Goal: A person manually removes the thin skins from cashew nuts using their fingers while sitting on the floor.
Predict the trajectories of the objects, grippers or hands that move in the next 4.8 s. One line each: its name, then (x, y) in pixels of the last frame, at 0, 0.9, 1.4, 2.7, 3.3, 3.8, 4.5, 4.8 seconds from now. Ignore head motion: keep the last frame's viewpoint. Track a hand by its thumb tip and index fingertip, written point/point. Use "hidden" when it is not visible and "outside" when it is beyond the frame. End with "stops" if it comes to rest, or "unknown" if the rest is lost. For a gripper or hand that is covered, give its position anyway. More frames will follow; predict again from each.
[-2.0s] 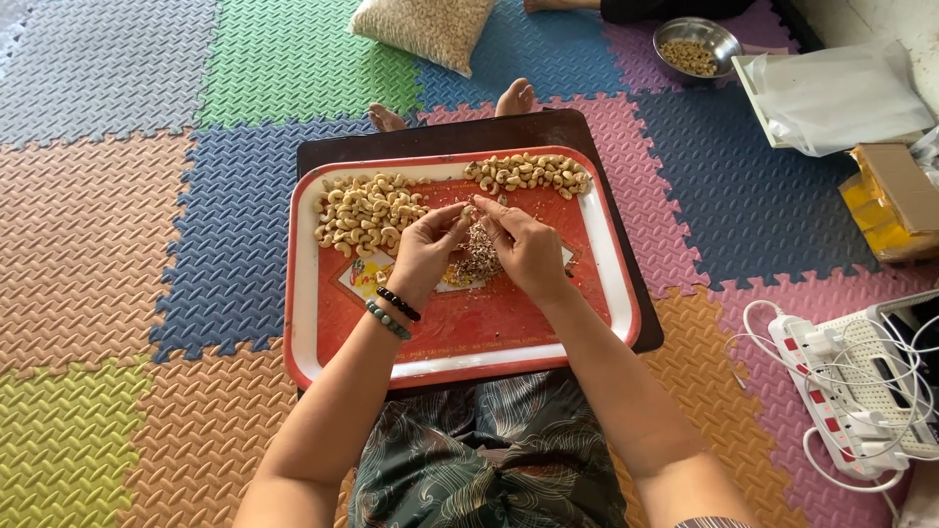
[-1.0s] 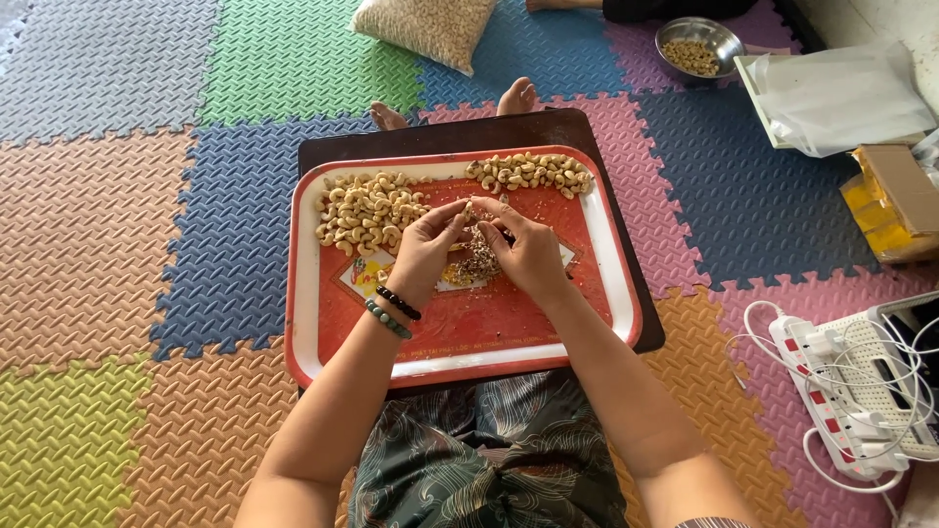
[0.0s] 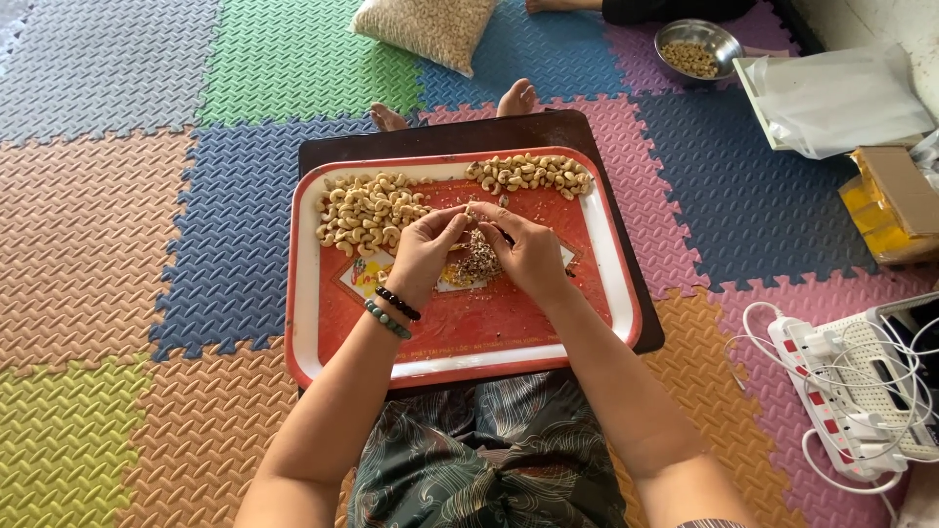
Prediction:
small black peeling knife: (508, 238) (524, 228) (606, 216) (507, 238) (517, 245) (513, 241) (519, 235) (514, 241)
left hand: (461, 214)/(466, 206) (470, 227)/(460, 215) (416, 202)/(408, 180) (461, 216)/(466, 205) (463, 220)/(472, 212) (466, 226)/(474, 215) stops
right hand: (476, 225)/(468, 204) (502, 207)/(495, 187) (570, 203)/(577, 167) (480, 232)/(472, 204) (480, 227)/(472, 216) (481, 225)/(473, 212) (490, 219)/(486, 201) (480, 228)/(474, 208)

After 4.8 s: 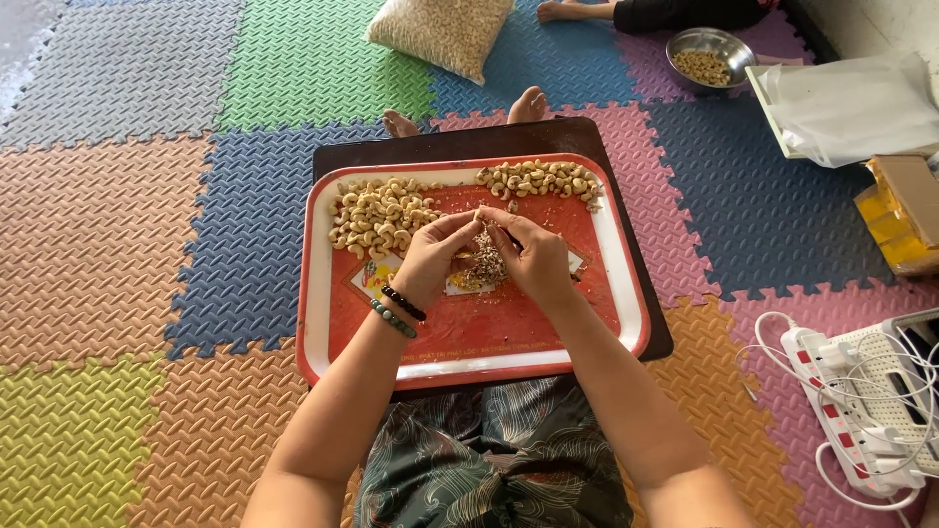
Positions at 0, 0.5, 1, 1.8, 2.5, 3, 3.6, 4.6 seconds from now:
small black peeling knife: (518, 242) (516, 242) (520, 242) (568, 218) (567, 216) (528, 232) (520, 240) (521, 245)
cashew nut: (480, 217) (474, 213) (472, 213) (428, 200) hidden hidden hidden hidden
cashew nut: hidden hidden hidden hidden (539, 216) (497, 220) (478, 215) (474, 217)
left hand: (476, 224)/(477, 213) (471, 219)/(473, 201) (474, 221)/(470, 208) (426, 209)/(423, 195) (479, 239)/(481, 218) (473, 228)/(477, 210) (473, 227)/(472, 208) (467, 221)/(474, 215)
right hand: (485, 229)/(479, 210) (486, 229)/(478, 209) (486, 226)/(479, 211) (548, 198)/(554, 173) (542, 218)/(551, 177) (495, 220)/(494, 195) (489, 231)/(481, 212) (488, 232)/(477, 218)

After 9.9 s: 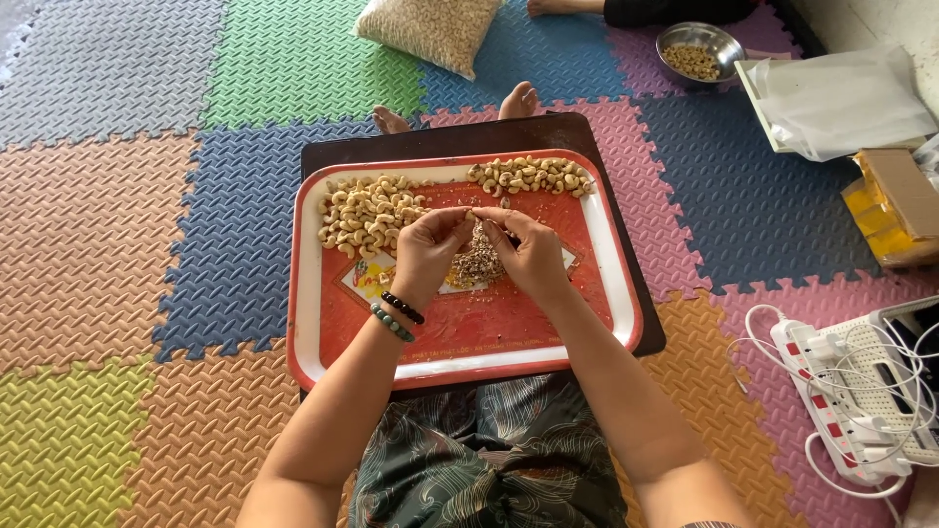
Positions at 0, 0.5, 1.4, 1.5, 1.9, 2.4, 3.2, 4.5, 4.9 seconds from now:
small black peeling knife: (514, 239) (514, 239) (622, 212) (618, 217) (516, 221) (516, 223) (523, 224) (508, 241) (507, 245)
cashew nut: hidden hidden hidden hidden (486, 224) (483, 222) (473, 221) (466, 216) (464, 217)
left hand: (471, 223)/(467, 211) (472, 223)/(467, 209) (434, 212)/(438, 197) (450, 218)/(453, 203) (482, 237)/(476, 216) (481, 233)/(477, 219) (458, 218)/(466, 213) (462, 227)/(458, 205) (461, 226)/(458, 208)
right hand: (481, 223)/(473, 211) (480, 224)/(471, 212) (590, 195)/(592, 151) (584, 199)/(587, 158) (485, 224)/(491, 183) (484, 225)/(486, 186) (490, 223)/(497, 183) (475, 228)/(472, 208) (472, 228)/(465, 212)

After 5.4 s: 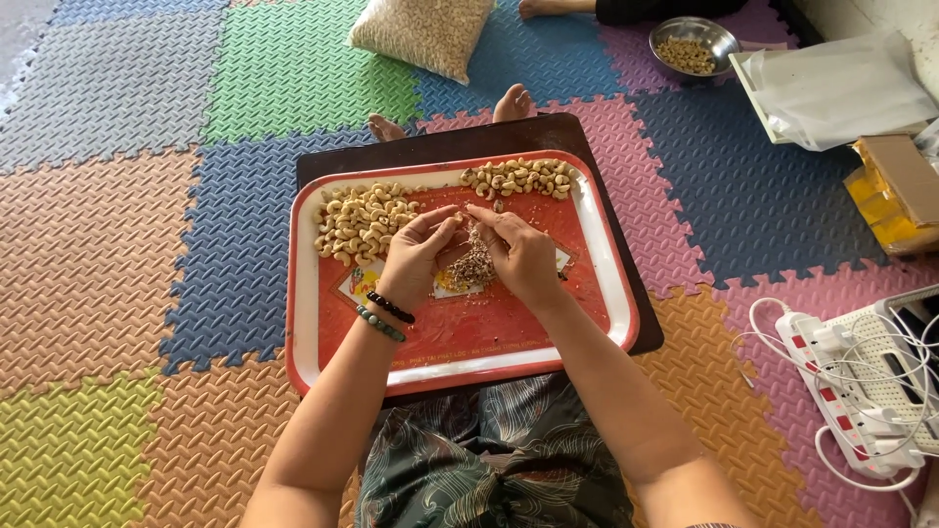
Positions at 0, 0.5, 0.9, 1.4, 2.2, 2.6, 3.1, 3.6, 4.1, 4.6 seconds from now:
small black peeling knife: (505, 241) (501, 242) (502, 243) (501, 245) (596, 219) (502, 225) (498, 244) stops
cashew nut: hidden hidden hidden hidden hidden (475, 227) (456, 215) stops
left hand: (449, 220)/(452, 208) (450, 222)/(457, 212) (451, 222)/(458, 214) (442, 216)/(457, 222) (413, 208)/(404, 194) (472, 239)/(472, 212) (450, 220)/(459, 203) (457, 225)/(458, 207) stops
right hand: (478, 228)/(469, 212) (471, 227)/(463, 216) (470, 229)/(462, 218) (470, 228)/(459, 215) (558, 205)/(558, 171) (471, 224)/(479, 201) (465, 231)/(459, 216) (466, 228)/(458, 210) (470, 227)/(463, 214) (464, 232)/(458, 217)

